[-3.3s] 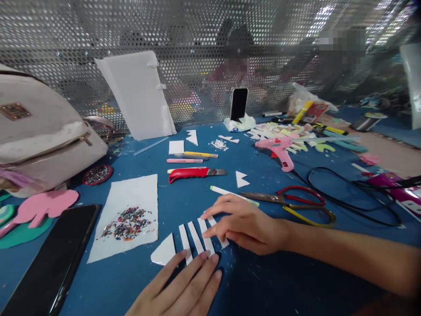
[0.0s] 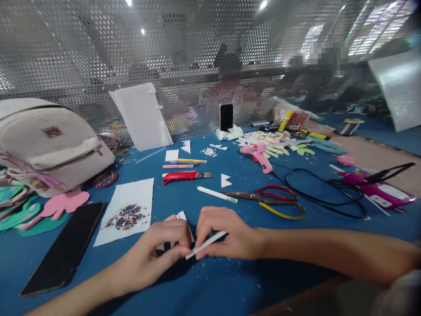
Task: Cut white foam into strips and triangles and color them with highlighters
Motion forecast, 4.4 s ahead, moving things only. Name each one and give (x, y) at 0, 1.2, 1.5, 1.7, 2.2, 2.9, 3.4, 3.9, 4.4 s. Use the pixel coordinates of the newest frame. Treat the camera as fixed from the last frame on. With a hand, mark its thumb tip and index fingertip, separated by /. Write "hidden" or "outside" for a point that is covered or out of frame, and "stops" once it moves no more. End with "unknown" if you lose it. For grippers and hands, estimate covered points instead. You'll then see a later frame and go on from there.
white foam strip: (206, 244) (209, 235) (208, 217) (204, 213) (199, 218) (196, 222) stops
white foam strip: (185, 223) (185, 223) (185, 223) (185, 223) (186, 226) (196, 229) (190, 222) (195, 230) (196, 232)
left hand: (194, 247)/(185, 263) (213, 146)/(213, 139) (201, 173)/(200, 165) (185, 209)/(187, 194) (185, 237)/(187, 198) (196, 243)/(181, 199) (189, 239)/(176, 200) (194, 245)/(186, 207) (195, 249)/(183, 203)
right hand: (196, 264)/(198, 250) (199, 249)/(202, 241) (202, 216)/(206, 218) (192, 213)/(205, 214) (190, 212)/(192, 205) (187, 207)/(197, 218) (193, 204)/(202, 216) (190, 209)/(198, 219) (190, 213)/(201, 222)

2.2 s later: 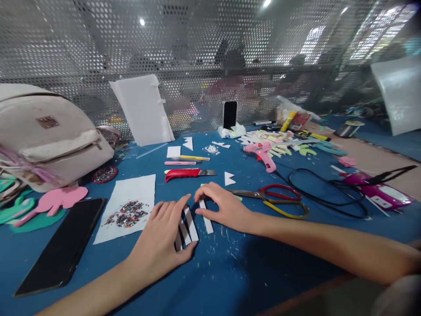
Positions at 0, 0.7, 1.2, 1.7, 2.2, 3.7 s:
white foam strip: (191, 225) (203, 228) (196, 221) (203, 229) (204, 231) (184, 202)
left hand: (190, 235)/(193, 196) (203, 242)/(188, 197) (196, 238)/(183, 198) (201, 245)/(194, 205) (202, 248)/(191, 201) (185, 218)/(174, 180)
right hand: (195, 210)/(197, 203) (195, 205)/(204, 216) (201, 202)/(210, 215) (199, 207)/(205, 218) (198, 211)/(209, 221) (203, 208)/(210, 218)

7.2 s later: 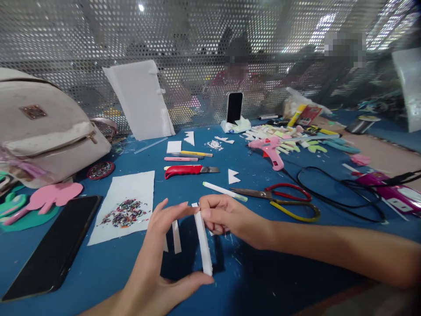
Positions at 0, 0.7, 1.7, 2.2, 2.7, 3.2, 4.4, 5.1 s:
white foam strip: (204, 243) (205, 244) (200, 235) (200, 236) (204, 239) (202, 235) (192, 223) (197, 227)
left hand: (211, 267)/(184, 205) (212, 267)/(190, 210) (204, 254)/(185, 200) (200, 263)/(185, 203) (212, 266)/(204, 211) (203, 257)/(187, 203) (199, 248)/(176, 198) (201, 244)/(181, 197)
right hand: (198, 219)/(212, 224) (199, 215)/(213, 221) (198, 231)/(214, 239) (202, 208)/(213, 221) (201, 213)/(215, 221) (202, 208)/(213, 217) (197, 244)/(210, 250) (210, 239)/(216, 243)

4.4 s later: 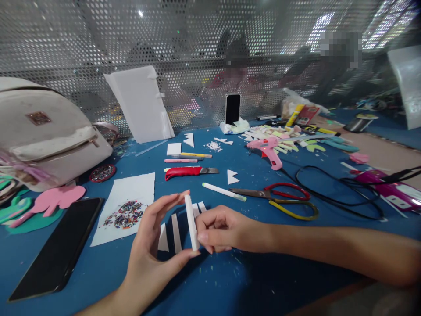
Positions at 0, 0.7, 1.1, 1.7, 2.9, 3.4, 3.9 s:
white foam strip: (191, 223) (197, 226) (185, 214) (179, 215) (188, 223) stops
left hand: (198, 246)/(175, 198) (200, 242)/(180, 197) (187, 228)/(180, 192) (178, 228)/(177, 192) (188, 237)/(186, 194) (184, 253)/(180, 198) (176, 245)/(173, 200)
right hand: (195, 242)/(208, 248) (208, 238)/(214, 241) (201, 204)/(212, 211) (210, 146)/(211, 142) unknown

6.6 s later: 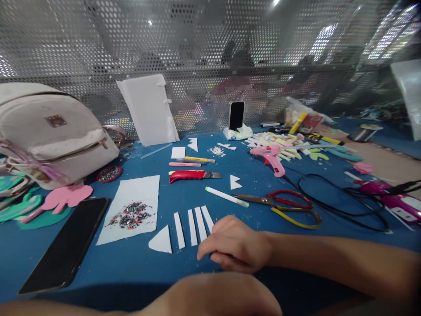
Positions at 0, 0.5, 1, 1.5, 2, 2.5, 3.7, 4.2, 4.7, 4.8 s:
white foam triangle: (162, 241) (162, 241) (162, 241) (162, 241) (162, 237) (165, 233) stops
notched white foam fish tail: (235, 183) (235, 183) (235, 183) (235, 183) (235, 183) (235, 183) (223, 218) stops
right hand: (213, 264)/(198, 259) (208, 240)/(209, 259) (215, 211)/(205, 197) (199, 250)/(190, 202) (222, 195)/(214, 175) (230, 191)/(223, 177) (223, 219)/(211, 205) (229, 201)/(216, 198) (228, 199)/(218, 194) (229, 197)/(219, 194)

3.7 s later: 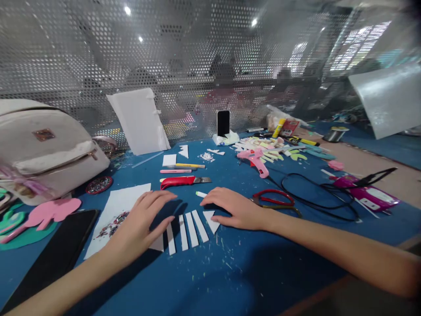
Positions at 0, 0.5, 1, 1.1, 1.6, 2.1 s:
yellow highlighter: (188, 165) (188, 165) (194, 165) (196, 165) (201, 169) (216, 179)
left hand: (172, 214)/(179, 198) (194, 170)/(194, 163) unknown
right hand: (211, 221)/(200, 207) (217, 203)/(205, 201) (217, 201)/(207, 197) (217, 199)/(208, 196) (222, 207)/(210, 204) (233, 160)/(217, 174)

